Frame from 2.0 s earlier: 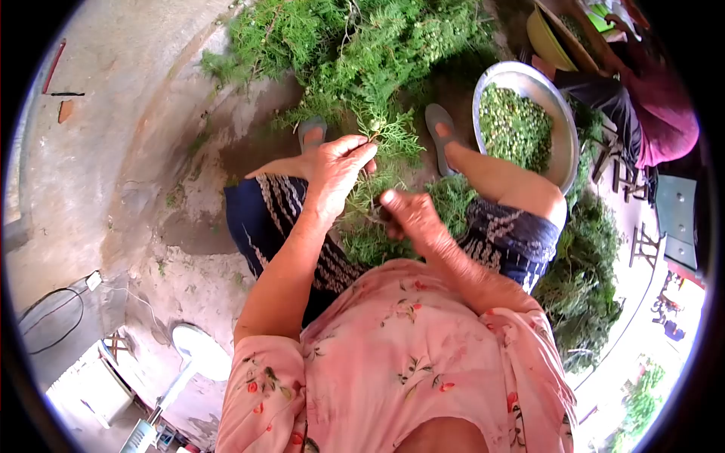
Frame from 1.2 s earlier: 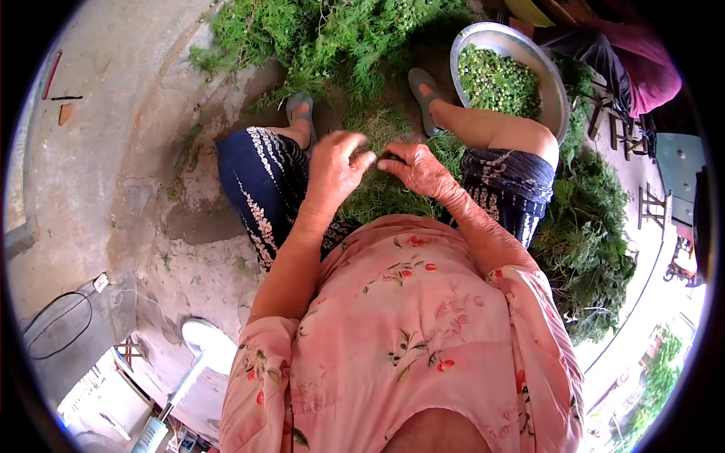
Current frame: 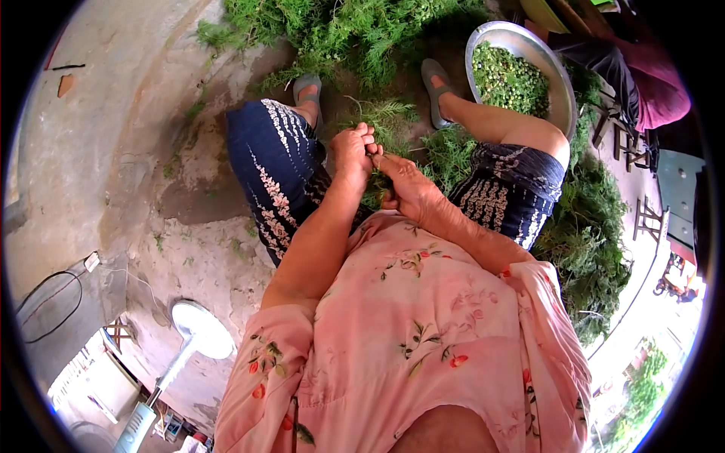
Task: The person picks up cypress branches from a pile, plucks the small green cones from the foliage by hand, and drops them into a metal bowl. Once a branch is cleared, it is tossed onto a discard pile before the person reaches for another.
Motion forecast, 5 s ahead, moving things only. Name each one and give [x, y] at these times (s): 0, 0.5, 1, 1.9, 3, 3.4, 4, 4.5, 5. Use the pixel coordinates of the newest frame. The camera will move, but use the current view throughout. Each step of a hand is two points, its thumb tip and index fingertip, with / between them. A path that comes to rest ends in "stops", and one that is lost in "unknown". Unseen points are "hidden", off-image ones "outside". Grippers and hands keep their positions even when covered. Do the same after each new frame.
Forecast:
cypress sprig with cones: hidden hidden hidden [312, 60] [407, 86] [390, 106] [390, 112] stops
left hand: [359, 120]/[364, 127] [392, 136]/[389, 146] [416, 183]/[415, 173] [326, 65]/[329, 73] [409, 116]/[399, 104] [398, 122]/[396, 114] [404, 138]/[403, 129] [405, 141]/[406, 138] [408, 129]/[406, 138]
right hand: [378, 159]/[373, 165] [488, 101]/[483, 101] [584, 92]/[579, 87] [518, 38]/[510, 34] [415, 93]/[425, 110] [389, 152]/[409, 162] [435, 122]/[426, 122] [412, 137]/[412, 146] [428, 123]/[427, 128]

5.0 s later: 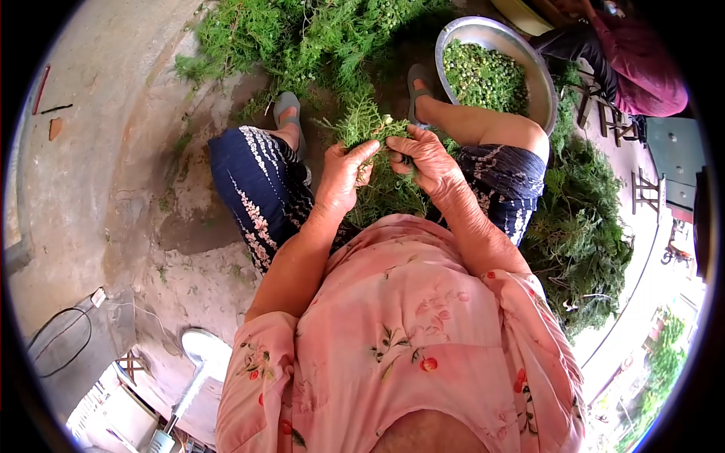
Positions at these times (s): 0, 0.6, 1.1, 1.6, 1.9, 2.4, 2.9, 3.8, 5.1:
cypress sprig with cones: [365, 128] [366, 129] [372, 129] [378, 152] [383, 145] [360, 135] [384, 157] hidden hidden
large leafy cypress branch: hidden hidden hidden hidden hidden hidden hidden [300, 70] [347, 56]
left hand: [374, 142]/[373, 151] [375, 148]/[371, 149] [382, 148]/[383, 151] [386, 160]/[388, 156] [378, 153]/[378, 155] [374, 146]/[371, 138] [397, 192]/[396, 167] [280, 107]/[275, 108] [352, 97]/[356, 103]
right hand: [392, 134]/[393, 138] [429, 108]/[423, 114] [397, 128]/[392, 129] [395, 128]/[374, 118] [399, 126]/[394, 120] [558, 74]/[546, 70] [560, 94]/[566, 95] [475, 37]/[469, 34] [359, 85]/[357, 96]

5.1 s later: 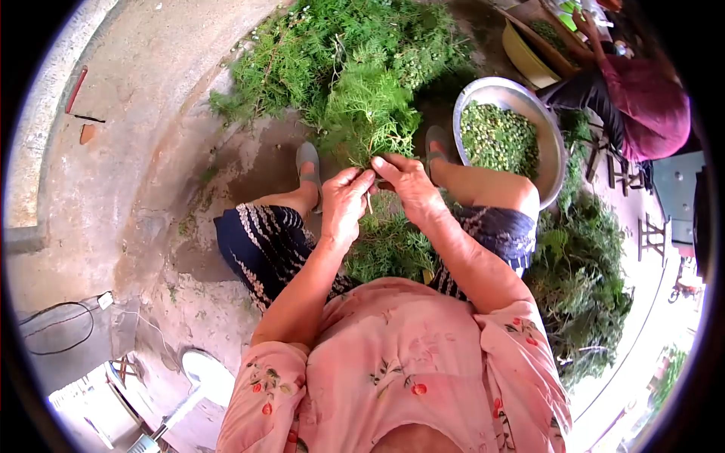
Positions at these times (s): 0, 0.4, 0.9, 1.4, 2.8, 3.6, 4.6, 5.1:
large leafy cypress branch: [369, 119] [374, 133] [346, 164] [358, 175] [433, 216] [383, 182] [373, 188] [374, 209]
left hand: [370, 173]/[373, 179] [364, 202]/[366, 203] [357, 214]/[354, 204] [366, 217]/[363, 218] [423, 262]/[418, 254] [391, 242]/[389, 236] [370, 225]/[373, 226] [377, 225]/[378, 237]
right hand: [377, 163]/[374, 170] [372, 209]/[381, 217] [411, 214]/[413, 208] [377, 234]/[386, 237] [445, 290]/[452, 289] [387, 231]/[396, 221] [427, 208]/[429, 195] [403, 224]/[407, 208]

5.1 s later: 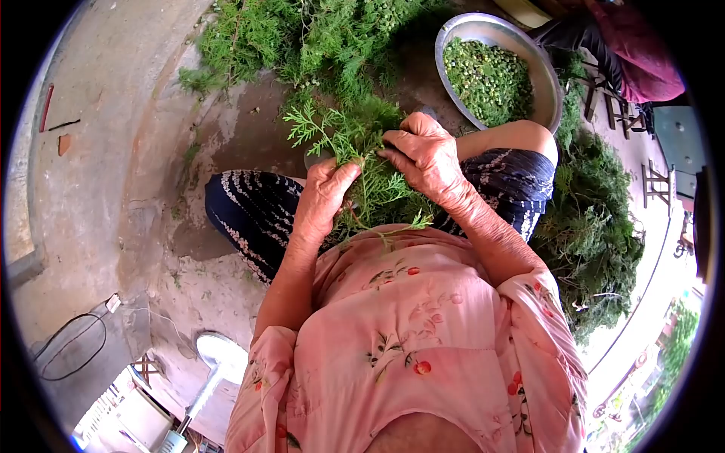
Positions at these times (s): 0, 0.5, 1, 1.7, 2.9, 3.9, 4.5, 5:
large leafy cypress branch: [360, 153] [364, 149] [378, 170] [352, 122] [367, 130] [420, 163] [425, 135] [350, 102]
left hand: [357, 160]/[361, 175] [353, 150]/[356, 149] [361, 151]/[349, 162] [327, 120]/[321, 131] [350, 122]/[346, 123] [411, 131]/[391, 136] [406, 115]/[382, 127] [338, 120]/[343, 123]
right hand: [387, 156]/[388, 138] [389, 165]/[387, 154] [399, 222]/[382, 201] [486, 165]/[477, 144] [408, 138]/[399, 118] [458, 199]/[463, 202] [489, 202]/[493, 200] [559, 69]/[561, 63]

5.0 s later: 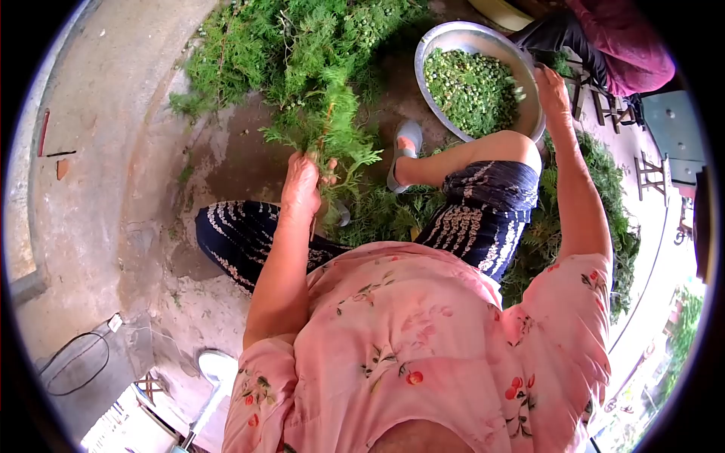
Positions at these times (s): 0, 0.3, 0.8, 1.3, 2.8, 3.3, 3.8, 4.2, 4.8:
large leafy cypress branch: [326, 127] [334, 129] [349, 143] [356, 152] [332, 157] [319, 154] [315, 144] [311, 137] [310, 137]
left hand: [315, 145]/[321, 147] [337, 151]/[354, 159] [337, 172]/[363, 174] [350, 166]/[351, 169] [323, 170]/[328, 169] [309, 173]/[316, 171] [311, 163]/[317, 164] [309, 151]/[317, 149] [334, 156]/[330, 146]
right hand: [537, 72]/[538, 65] [515, 71]/[512, 61] [365, 170]/[356, 136] [372, 171]/[359, 140] [363, 130]/[360, 125] [512, 67]/[502, 73] [521, 101]/[532, 104] [402, 144]/[400, 139] [343, 171]/[347, 163]

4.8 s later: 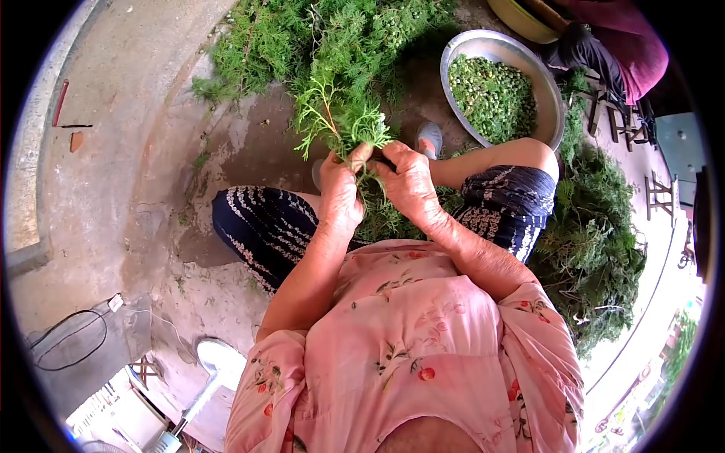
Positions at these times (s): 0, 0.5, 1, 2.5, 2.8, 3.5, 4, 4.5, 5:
large leafy cypress branch: [343, 125] [358, 131] [342, 131] [338, 127] [487, 96] hidden hidden hidden hidden
left hand: [366, 145]/[361, 136] [380, 152]/[382, 149] [349, 147]/[348, 156] [348, 160]/[344, 142] [343, 156]/[347, 143] [243, 162]/[245, 153] [405, 109]/[392, 105] [343, 97]/[341, 88] [270, 110]/[272, 99]
right hand: [373, 160]/[378, 153] [377, 125]/[397, 116] [501, 80]/[495, 88] [377, 151]/[385, 144] [548, 121]/[550, 118] [538, 132]/[537, 119] [354, 150]/[352, 151] [315, 136]/[315, 139] [273, 125]/[268, 122]

